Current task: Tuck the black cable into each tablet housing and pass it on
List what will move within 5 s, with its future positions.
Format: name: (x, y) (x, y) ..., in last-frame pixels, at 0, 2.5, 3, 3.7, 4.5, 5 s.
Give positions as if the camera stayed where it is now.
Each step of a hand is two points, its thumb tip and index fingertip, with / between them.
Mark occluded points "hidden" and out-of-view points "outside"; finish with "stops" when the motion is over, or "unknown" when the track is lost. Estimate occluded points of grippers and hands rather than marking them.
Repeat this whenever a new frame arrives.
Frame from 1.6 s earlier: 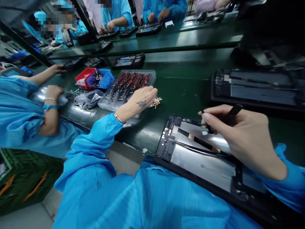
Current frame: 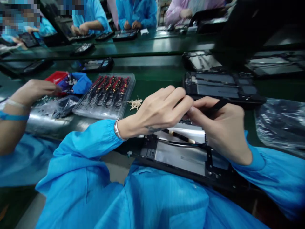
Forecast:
black tweezers: (214, 108) (220, 108) (231, 98) (213, 109) (226, 131) (224, 130)
short black flex cable: hidden (184, 121) (196, 102) (183, 102) (194, 127) (195, 128)
left hand: (191, 99)/(185, 108) (245, 38)/(226, 43) (195, 109)/(178, 109) (183, 103)/(185, 107) (176, 126)/(178, 125) (178, 130)/(179, 128)
right hand: (188, 106)/(188, 113) (191, 108)/(191, 115) (201, 91)/(199, 98) (187, 107)/(189, 113) (207, 129)/(212, 134) (207, 129)/(210, 134)

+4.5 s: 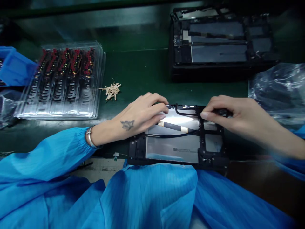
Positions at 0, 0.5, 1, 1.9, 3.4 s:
black tweezers: (220, 113) (218, 112) (218, 111) (219, 111) (225, 184)
left hand: (164, 117)/(166, 114) (167, 120)/(168, 116) (167, 118)/(170, 115) (166, 116)/(176, 111) (183, 109)/(189, 105)
right hand: (199, 113)/(203, 117) (199, 114)/(202, 117) (194, 112)/(201, 117) (201, 112)/(206, 115) (257, 203)/(182, 165)

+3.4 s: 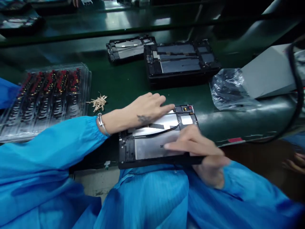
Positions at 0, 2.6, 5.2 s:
open black tablet housing: (160, 137) (151, 136) (103, 42)
open black tablet housing: (180, 59) (180, 59) (172, 58)
black tweezers: (195, 159) (188, 148) (274, 107)
left hand: (164, 110)/(169, 106) (149, 97)/(147, 86) (148, 49)/(146, 53)
right hand: (214, 165)/(166, 155) (173, 167)/(153, 158) (259, 103)/(253, 102)

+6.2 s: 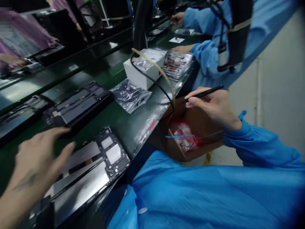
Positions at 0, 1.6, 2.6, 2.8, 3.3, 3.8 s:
open black tablet housing: (81, 178) (98, 167) (113, 169) stops
black tweezers: (204, 94) (65, 122) (64, 142) (64, 142) (64, 143) (66, 142)
left hand: (90, 134)/(90, 121) (59, 174)/(62, 165) (59, 184)/(65, 173) stops
right hand: (189, 99)/(188, 98) (57, 129)/(67, 130) (61, 154)/(68, 152) stops

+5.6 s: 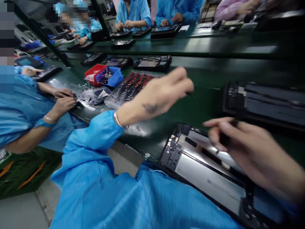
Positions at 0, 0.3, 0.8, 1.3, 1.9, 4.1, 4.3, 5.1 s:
black tweezers: hidden (236, 126) (235, 129) (232, 128) (236, 128) hidden hidden (278, 137)
short black flex cable: hidden (209, 124) (211, 135) (210, 128) (210, 122) (206, 149) (206, 149) (226, 119)
thin beige backing strip: hidden (210, 110) (216, 112) (176, 96) hidden hidden hidden hidden
left hand: (178, 95)/(181, 95) (207, 156)/(209, 159) (211, 125)/(202, 124) (172, 102)/(169, 105) (212, 116)/(210, 115) (148, 161)/(151, 157) (186, 156)/(182, 144) (247, 127)/(244, 125)

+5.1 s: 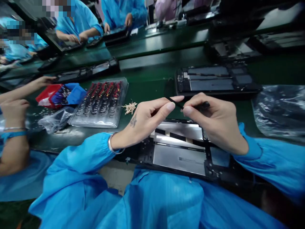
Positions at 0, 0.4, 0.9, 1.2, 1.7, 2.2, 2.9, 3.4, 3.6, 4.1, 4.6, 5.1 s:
open black tablet housing: (186, 149) (186, 149) (186, 149) (186, 149) (186, 149) (186, 149) (186, 149) (186, 149) (181, 144) (181, 141) (277, 102) (234, 104)
black tweezers: (200, 107) (210, 126) (216, 124) (216, 124) (215, 124) (215, 123) (212, 126) (208, 154) (206, 174) (209, 187) outside outside
short black flex cable: (175, 103) (188, 128) (190, 128) (191, 128) (192, 128) (192, 127) (191, 126) (190, 125) (189, 124) (189, 124) hidden hidden
left hand: (178, 107)/(183, 104) (167, 117)/(171, 107) (174, 127)/(177, 123) (174, 130)/(176, 128) (172, 128)/(175, 127) (175, 129)/(182, 125) (174, 129)/(183, 125) (189, 127)/(196, 123) (189, 118)/(184, 122) (186, 116)/(188, 116) (186, 95)/(180, 100) (181, 93)/(164, 115)
right hand: (182, 109)/(186, 114) (196, 128)/(198, 132) (203, 127)/(204, 129) (202, 128)/(205, 129) (202, 126)/(205, 130) (202, 125)/(206, 129) (203, 128)/(208, 131) unknown

